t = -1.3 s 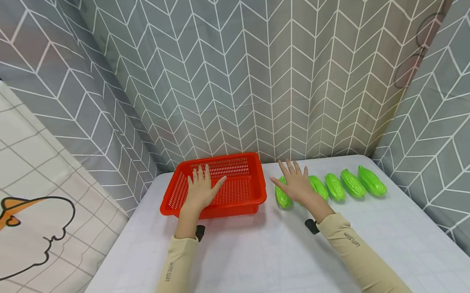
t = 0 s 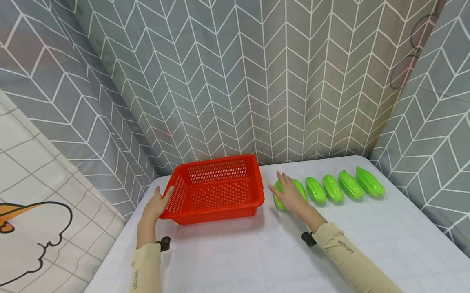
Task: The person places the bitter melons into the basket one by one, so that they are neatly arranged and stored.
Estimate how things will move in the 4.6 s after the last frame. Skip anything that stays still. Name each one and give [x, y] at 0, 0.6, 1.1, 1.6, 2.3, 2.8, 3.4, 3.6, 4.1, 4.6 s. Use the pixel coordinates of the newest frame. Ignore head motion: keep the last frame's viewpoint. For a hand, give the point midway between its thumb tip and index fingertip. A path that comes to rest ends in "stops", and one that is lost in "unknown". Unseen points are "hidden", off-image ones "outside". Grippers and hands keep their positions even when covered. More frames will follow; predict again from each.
green bitter melon: [280, 196] [280, 196] [280, 196] [280, 193] [279, 192] [277, 187] [275, 174] [271, 170] [257, 167] [238, 170]

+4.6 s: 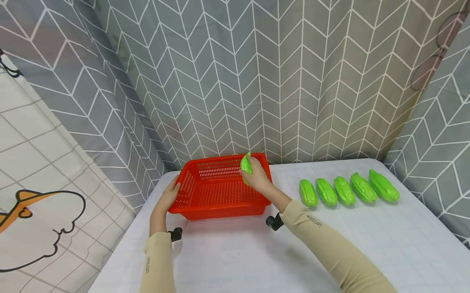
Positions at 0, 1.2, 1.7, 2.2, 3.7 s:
green bitter melon: [247, 168] [212, 183] [202, 190] [198, 192] [195, 202]
right hand: [243, 163] [206, 177] [196, 185] [191, 187] [179, 201]

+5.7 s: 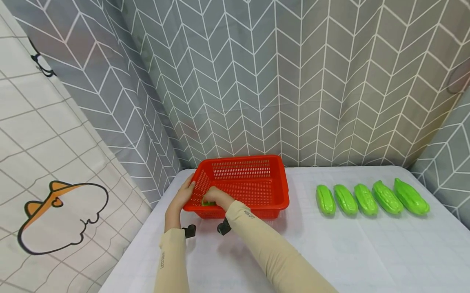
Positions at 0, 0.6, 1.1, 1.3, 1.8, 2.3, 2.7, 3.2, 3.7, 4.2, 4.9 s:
right hand: [201, 203] [199, 197] [202, 192] [206, 189] [213, 184] [222, 179] [234, 174] [252, 169] [266, 166] [286, 168] [318, 177]

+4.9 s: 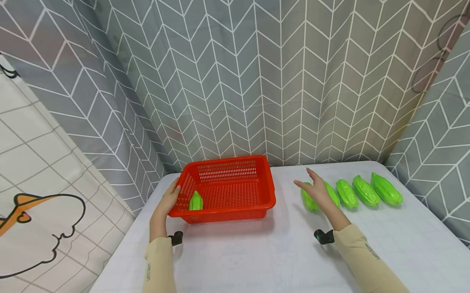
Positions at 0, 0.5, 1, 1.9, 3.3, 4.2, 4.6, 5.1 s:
green bitter melon: [309, 197] [309, 197] [309, 196] [309, 191] [276, 169] [247, 174] [238, 177] [227, 185]
right hand: [302, 175] [304, 182] [305, 186] [307, 183] [273, 162] [242, 166] [233, 170] [220, 177]

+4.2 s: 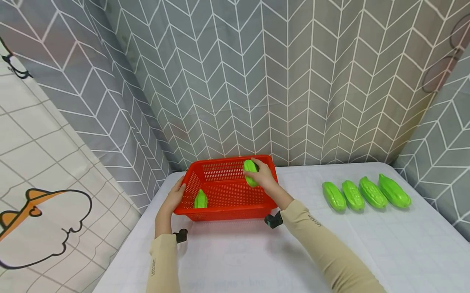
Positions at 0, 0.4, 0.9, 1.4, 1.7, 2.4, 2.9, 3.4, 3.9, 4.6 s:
green bitter melon: [251, 173] [242, 176] [231, 183] [222, 187] [218, 190] [213, 197] [212, 199] [212, 199] [213, 200] [216, 204]
right hand: [246, 165] [237, 169] [224, 176] [215, 180] [211, 184] [207, 192] [207, 195] [206, 195] [206, 193] [211, 189]

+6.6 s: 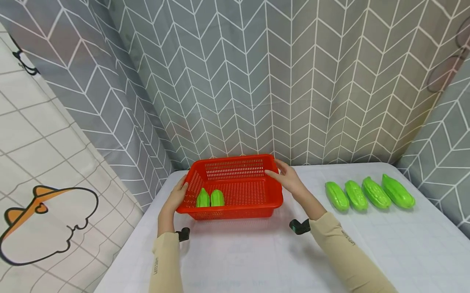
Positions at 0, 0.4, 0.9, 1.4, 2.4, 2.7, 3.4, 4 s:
green bitter melon: [337, 196] [337, 196] [337, 196] [337, 196] [337, 193] [334, 188] [315, 173] [292, 166]
right hand: [271, 166] [300, 167] [325, 170] [333, 177] [335, 182] [331, 176] [312, 163] [289, 157]

